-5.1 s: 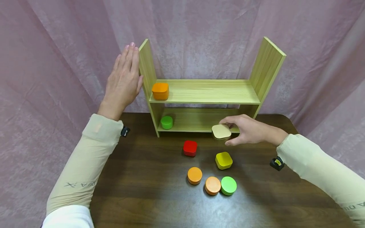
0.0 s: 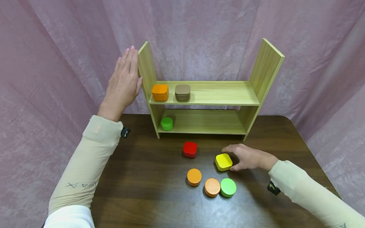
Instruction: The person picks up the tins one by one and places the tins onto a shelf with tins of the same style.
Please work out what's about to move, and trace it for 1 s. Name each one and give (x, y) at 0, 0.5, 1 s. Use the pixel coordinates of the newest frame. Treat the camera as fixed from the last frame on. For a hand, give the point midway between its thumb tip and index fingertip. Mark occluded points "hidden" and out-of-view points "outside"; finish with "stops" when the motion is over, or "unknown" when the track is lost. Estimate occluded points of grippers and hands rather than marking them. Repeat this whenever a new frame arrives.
yellow square tin: (224, 162) (224, 156) (224, 143)
right hand: (224, 159) (222, 156) (223, 143)

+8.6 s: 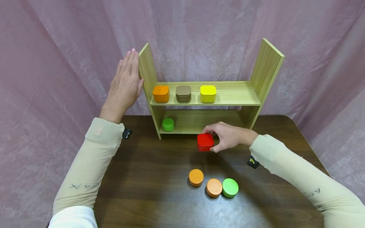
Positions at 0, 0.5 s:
red square tin: (205, 142) (216, 131)
right hand: (204, 142) (215, 131)

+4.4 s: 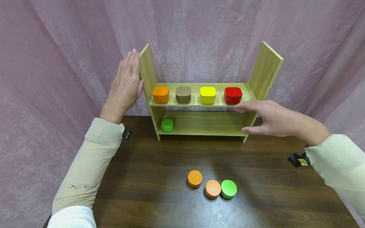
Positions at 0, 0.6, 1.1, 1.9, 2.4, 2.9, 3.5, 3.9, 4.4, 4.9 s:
green round tin: (229, 189) (229, 189) (229, 189) (229, 189) (228, 188) (226, 178) (213, 156) (204, 146) (194, 138) (190, 131)
right hand: (237, 121) (232, 165) (228, 186) (225, 190) (225, 188) (223, 179) (211, 158) (202, 147) (193, 140) (189, 133)

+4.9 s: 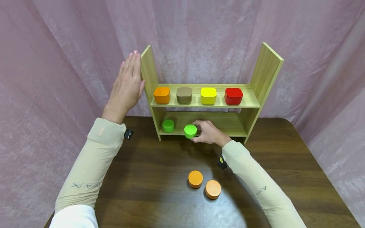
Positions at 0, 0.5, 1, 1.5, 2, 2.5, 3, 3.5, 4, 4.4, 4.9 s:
green round tin: (190, 131) (187, 126) stops
right hand: (190, 133) (186, 129) (184, 128) (185, 128) (196, 130) (209, 142) (218, 163) (217, 178) (213, 187) stops

